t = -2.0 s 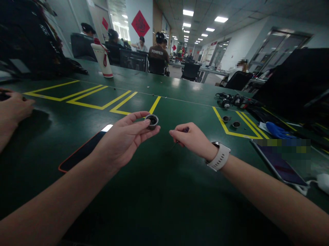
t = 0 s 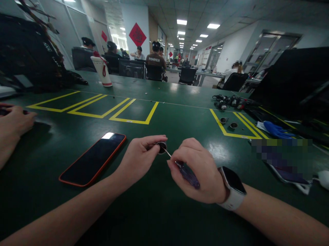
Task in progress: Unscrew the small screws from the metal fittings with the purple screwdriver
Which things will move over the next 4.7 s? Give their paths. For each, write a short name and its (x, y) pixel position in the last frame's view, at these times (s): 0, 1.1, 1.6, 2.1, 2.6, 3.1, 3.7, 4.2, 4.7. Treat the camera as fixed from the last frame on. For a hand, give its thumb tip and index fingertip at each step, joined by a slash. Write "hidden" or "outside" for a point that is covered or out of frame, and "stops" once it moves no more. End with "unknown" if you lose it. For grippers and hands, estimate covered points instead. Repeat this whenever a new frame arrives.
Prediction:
purple screwdriver: (182, 168) (185, 164) (184, 143) (185, 136) (189, 133) (190, 131) (236, 116) (229, 114) (232, 118)
round metal fitting: (161, 148) (161, 147) (163, 140) (177, 133) (180, 128) (180, 128) (182, 127) (197, 122) (193, 137)
left hand: (162, 145)/(170, 138) (164, 145)/(169, 138) (169, 146)/(168, 133) (178, 134)/(182, 129) (181, 130)/(183, 124) (182, 131)/(183, 121) (184, 131)/(185, 123) (199, 125)/(200, 120) (193, 141)/(196, 131)
right hand: (172, 165)/(171, 167) (176, 162)/(175, 164) (177, 145)/(173, 141) (183, 141)/(180, 137) (186, 136)/(183, 132) (187, 134)/(185, 130) (230, 114)/(232, 111) (225, 112)/(226, 110) (232, 113)/(232, 111)

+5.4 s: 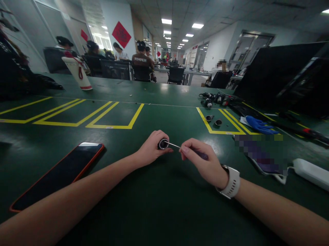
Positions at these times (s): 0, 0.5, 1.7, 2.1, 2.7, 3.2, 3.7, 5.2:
purple screwdriver: (189, 150) (184, 160) (189, 152) (188, 150) (187, 156) (184, 149) (188, 152) (186, 152)
round metal fitting: (163, 144) (164, 147) (163, 146) (165, 149) stops
left hand: (172, 149)/(168, 143) (171, 150)/(167, 150) (171, 149)/(166, 149) (171, 151)/(167, 151) stops
right hand: (182, 149)/(180, 155) (175, 159)/(176, 166) (181, 149)/(180, 158) (181, 147)/(181, 157) (179, 155)/(178, 163) (184, 145)/(182, 152) (181, 149)/(182, 160) (182, 149)/(181, 158)

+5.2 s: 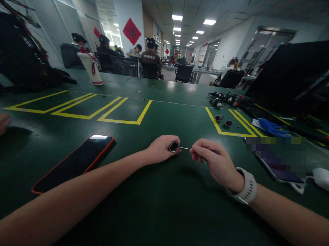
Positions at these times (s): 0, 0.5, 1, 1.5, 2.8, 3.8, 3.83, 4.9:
purple screwdriver: (197, 151) (198, 153) (193, 150) (193, 149) (202, 154) (200, 152) (200, 152) (197, 163)
left hand: (181, 152)/(177, 150) (181, 150)/(176, 149) (182, 149)/(176, 148) (182, 150)/(176, 149) (181, 150)/(177, 150) (182, 155)/(178, 152) (182, 155)/(178, 152) (184, 158)/(177, 153)
right hand: (193, 147)/(192, 156) (193, 149)/(191, 157) (193, 144)/(191, 151) (193, 146)/(190, 153) (193, 149)/(192, 159) (192, 147)/(191, 158) (192, 146)/(192, 157) (189, 162)/(189, 171)

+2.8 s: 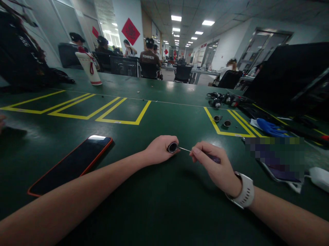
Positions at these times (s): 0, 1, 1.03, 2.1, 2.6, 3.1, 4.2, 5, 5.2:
purple screwdriver: (200, 154) (198, 152) (198, 152) (195, 163) (197, 154) (195, 165) (197, 155) (194, 153) (194, 152)
round metal fitting: (173, 148) (173, 150) (173, 150) (174, 152) (174, 153) (175, 155) (172, 151) (172, 149) (171, 147)
left hand: (180, 151)/(176, 150) (181, 155)/(176, 153) (181, 155)/(176, 153) (183, 158)/(176, 154) (184, 161)/(176, 156) (183, 161)/(178, 156) (181, 157)/(177, 154) (181, 155)/(176, 153) (182, 154)/(176, 151)
right hand: (192, 150)/(191, 160) (190, 148)/(190, 159) (191, 147)/(190, 158) (188, 162)/(188, 171) (191, 148)/(190, 160) (185, 163)/(192, 175) (192, 149)/(190, 160) (192, 146)/(191, 157) (194, 146)/(191, 155)

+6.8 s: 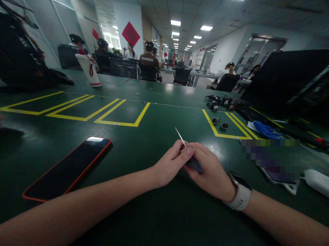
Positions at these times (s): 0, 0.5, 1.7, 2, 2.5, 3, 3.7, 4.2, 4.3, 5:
purple screwdriver: (190, 153) (221, 128) (227, 116) (230, 115) (183, 143) (181, 146) (181, 146) (183, 145) (186, 143) (194, 149)
round metal fitting: (184, 150) (214, 129) (222, 135) stops
round metal fitting: (224, 127) hidden (223, 122) (227, 119) (173, 147) (173, 151) (173, 150) (172, 149) (168, 145) (165, 153)
left hand: (193, 150)/(194, 153) (189, 153)/(188, 144) (194, 162)/(193, 154) (193, 163)/(194, 155) (178, 159)/(178, 139) (169, 156)/(175, 144) (167, 154)/(176, 145) (165, 154)/(174, 145) (164, 150)/(169, 139) (161, 151)/(163, 144)
right hand: (183, 164)/(179, 155) (213, 130)/(215, 126) (219, 120)/(221, 118) (223, 120)/(225, 117) (174, 151)/(176, 144) (175, 156)/(174, 146) (182, 156)/(175, 145) (179, 153)/(175, 143) (181, 148)/(178, 140) (190, 138)/(192, 152)

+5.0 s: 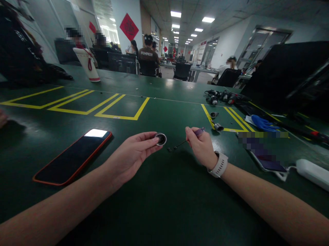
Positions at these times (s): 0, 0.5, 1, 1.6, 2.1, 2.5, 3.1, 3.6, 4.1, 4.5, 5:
purple screwdriver: (189, 139) (186, 137) (187, 138) (180, 166) (178, 179) (192, 167) (185, 143) (184, 145) (182, 151) (171, 161) (175, 158)
round metal fitting: (160, 139) (159, 140) (155, 141) (157, 145) (157, 149) (156, 148) (155, 143) stops
small black screw: (169, 150) (169, 150) (169, 150) (169, 150) (169, 150) (169, 150) (169, 150) (167, 155) (146, 168) (146, 168) (155, 178)
left hand: (158, 141)/(160, 134) (155, 141)/(157, 133) (155, 144)/(157, 133) (161, 146)/(160, 136) (160, 149)/(161, 140) (160, 147)/(161, 139) (156, 143)/(157, 135) stops
right hand: (186, 128)/(188, 141) (180, 129)/(185, 141) (190, 124)/(193, 137) (169, 166)/(169, 170) (164, 176)/(167, 179) (178, 162)/(180, 174) (178, 137)/(181, 149) (177, 137)/(181, 150) (175, 146)/(178, 158) (162, 163)/(164, 172) (168, 151)/(173, 165)

